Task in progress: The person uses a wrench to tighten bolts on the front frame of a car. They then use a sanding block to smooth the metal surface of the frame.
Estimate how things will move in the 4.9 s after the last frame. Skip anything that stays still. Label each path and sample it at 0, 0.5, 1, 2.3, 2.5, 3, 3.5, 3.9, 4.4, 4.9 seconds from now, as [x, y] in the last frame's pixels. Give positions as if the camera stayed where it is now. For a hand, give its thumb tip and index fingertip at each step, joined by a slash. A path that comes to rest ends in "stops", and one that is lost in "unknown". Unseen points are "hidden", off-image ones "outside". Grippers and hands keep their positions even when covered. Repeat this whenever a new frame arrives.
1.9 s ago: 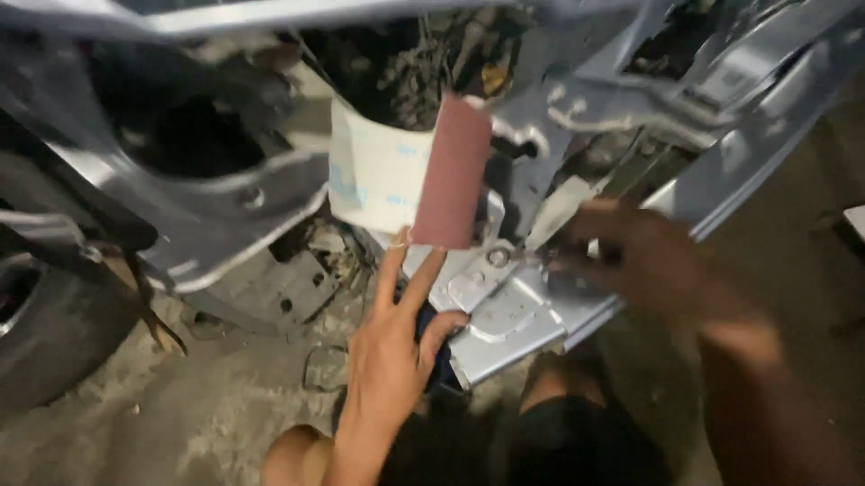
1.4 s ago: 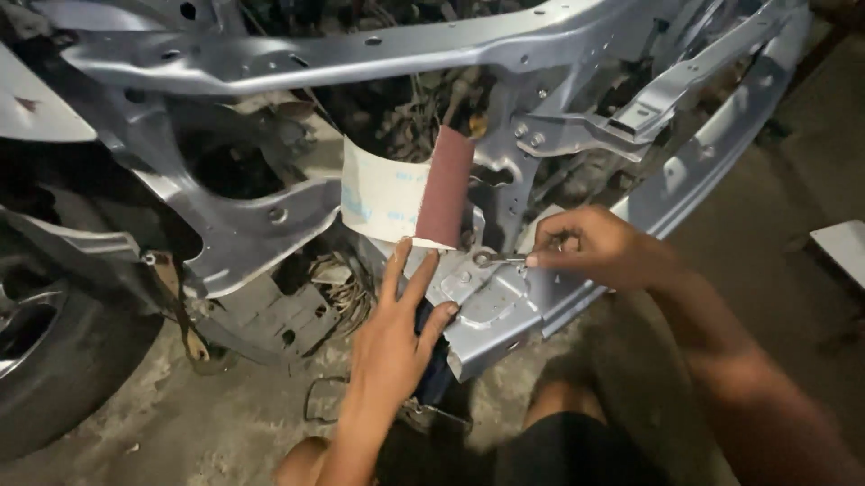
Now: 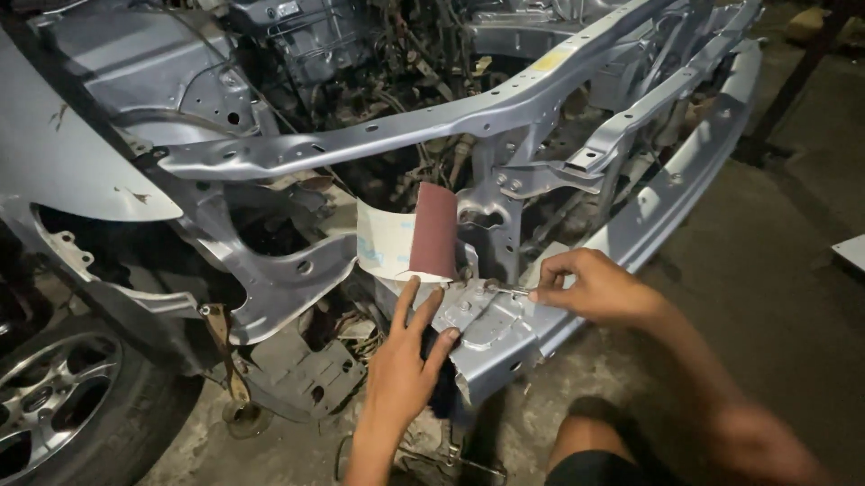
metal ring wrench: [519, 290] [510, 299] [514, 296] [512, 287] [512, 289] [510, 298] [508, 306] [513, 292] [510, 291] [506, 310]
curled red sandpaper sheet with white backing: [408, 236] [408, 236] [408, 236] [386, 238] stops
left hand: [454, 330]/[442, 291] [452, 330]/[439, 288] [451, 322]/[439, 302] [436, 301]/[431, 268] [437, 301]/[431, 266] [436, 300]/[431, 267] [436, 304]/[430, 269] [469, 321]/[454, 291] [458, 318]/[451, 285] [458, 318]/[449, 283]
right hand: [531, 296]/[546, 304] [515, 307]/[534, 321] [519, 304]/[535, 317] [525, 289]/[529, 288] [533, 294]/[534, 296] [515, 315]/[523, 314] [517, 319]/[518, 319] [524, 293]/[526, 294] [522, 309]/[520, 313] [514, 330]/[514, 328]

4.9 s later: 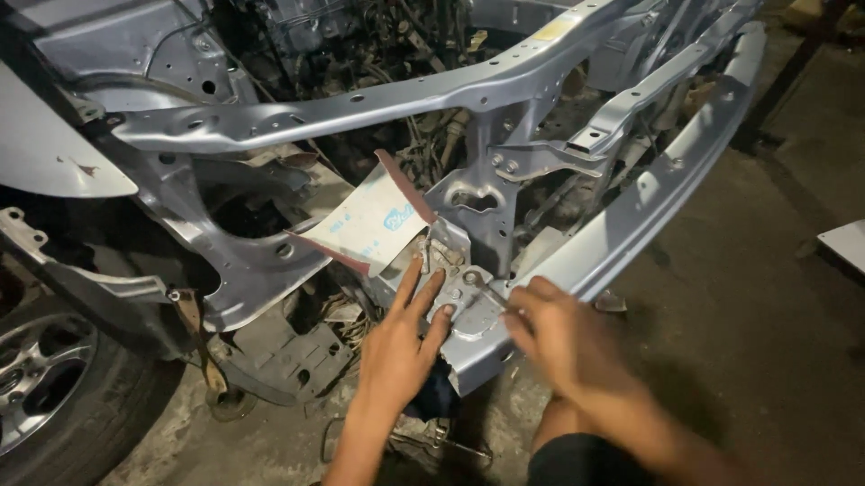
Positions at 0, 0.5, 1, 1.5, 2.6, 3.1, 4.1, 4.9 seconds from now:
metal ring wrench: [500, 300] [509, 285] [510, 281] [514, 297] [502, 300] [507, 282] [506, 291] [508, 278]
curled red sandpaper sheet with white backing: [366, 219] [366, 219] [390, 213] [340, 282] stops
dark blue cloth: [432, 396] [432, 396] [418, 318] [356, 315] [371, 302] stops
left hand: [450, 309]/[441, 271] [433, 312]/[415, 264] [445, 248]/[422, 244] [449, 329]/[453, 282] stops
right hand: [508, 322]/[509, 318] [524, 303]/[533, 311] [530, 296]/[530, 294] [530, 306]/[531, 309] [512, 323]/[507, 310] [526, 291]/[527, 300] [520, 311]/[519, 312] [527, 304]/[520, 302]

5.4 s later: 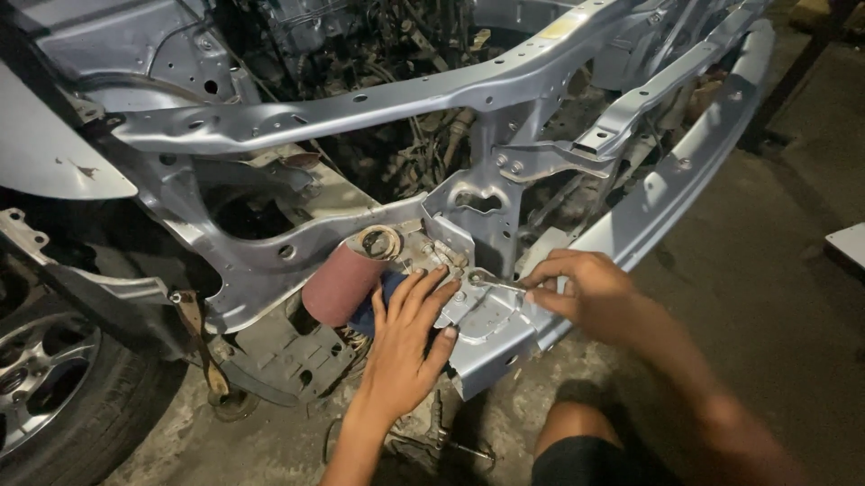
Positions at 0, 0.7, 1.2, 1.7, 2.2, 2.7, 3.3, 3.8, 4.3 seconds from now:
metal ring wrench: [511, 285] [499, 307] [510, 287] [509, 294] [509, 288] [517, 284] [499, 307] [512, 287] [499, 306]
right hand: [532, 299]/[529, 300] [505, 334]/[507, 322] [527, 301]/[526, 311] [520, 318]/[512, 320] [529, 305]/[522, 302] [536, 309]/[529, 308] [508, 335]/[503, 317] [529, 305]/[525, 305] [509, 330]/[507, 323]

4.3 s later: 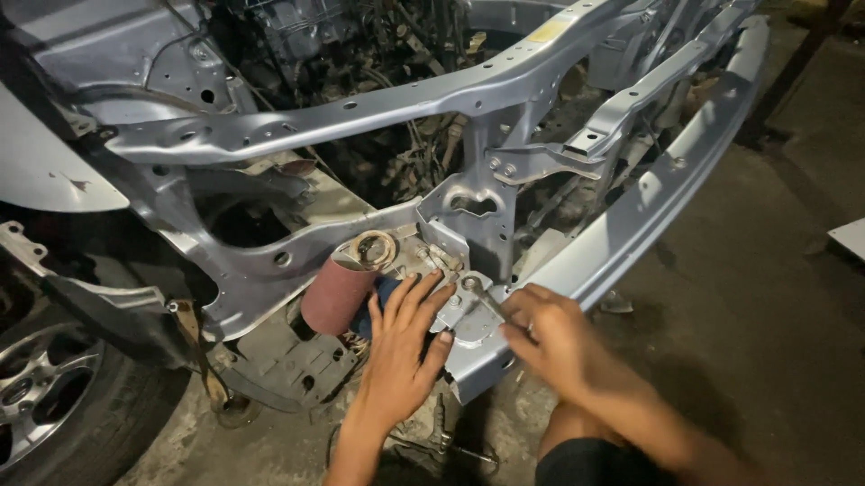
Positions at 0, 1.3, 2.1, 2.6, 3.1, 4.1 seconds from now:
metal ring wrench: [495, 308] [504, 293] [504, 293] [500, 304] [504, 289] [502, 293]
right hand: [505, 332]/[502, 325] [519, 308]/[515, 304] [515, 309]/[515, 304] [508, 327]/[499, 325] [523, 307]/[516, 302] [524, 317]/[519, 314]

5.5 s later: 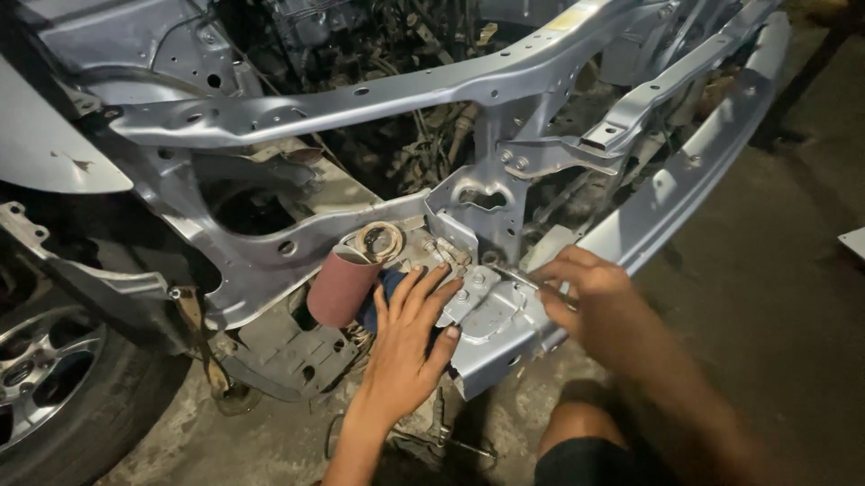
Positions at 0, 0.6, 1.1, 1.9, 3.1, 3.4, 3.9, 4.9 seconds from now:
metal ring wrench: [524, 277] [499, 307] [513, 289] [511, 296] [517, 296] [514, 291] [510, 301] [517, 287]
right hand: [539, 298]/[532, 287] [509, 334]/[504, 318] [530, 310]/[523, 301] [527, 315]/[524, 316] [536, 316]/[527, 307] [530, 309]/[526, 303] [520, 332]/[515, 331] [532, 314]/[526, 300]

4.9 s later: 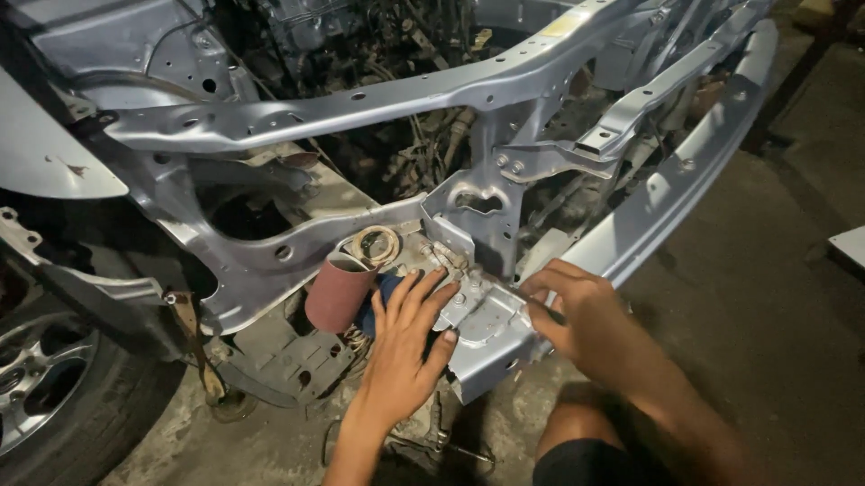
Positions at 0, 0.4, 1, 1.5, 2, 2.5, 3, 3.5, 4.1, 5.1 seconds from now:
metal ring wrench: [512, 290] [506, 305] [512, 292] [505, 307] [513, 294] [502, 311] [506, 300] [516, 284] [502, 316] [478, 334]
right hand: [528, 317]/[521, 303] [515, 333]/[510, 330] [528, 313]/[523, 309] [514, 338]/[515, 336] [532, 319]/[527, 318] [515, 344]/[506, 331] [525, 327]/[516, 314] [534, 317]/[530, 304] [516, 338]/[507, 322] [489, 369]/[485, 361]

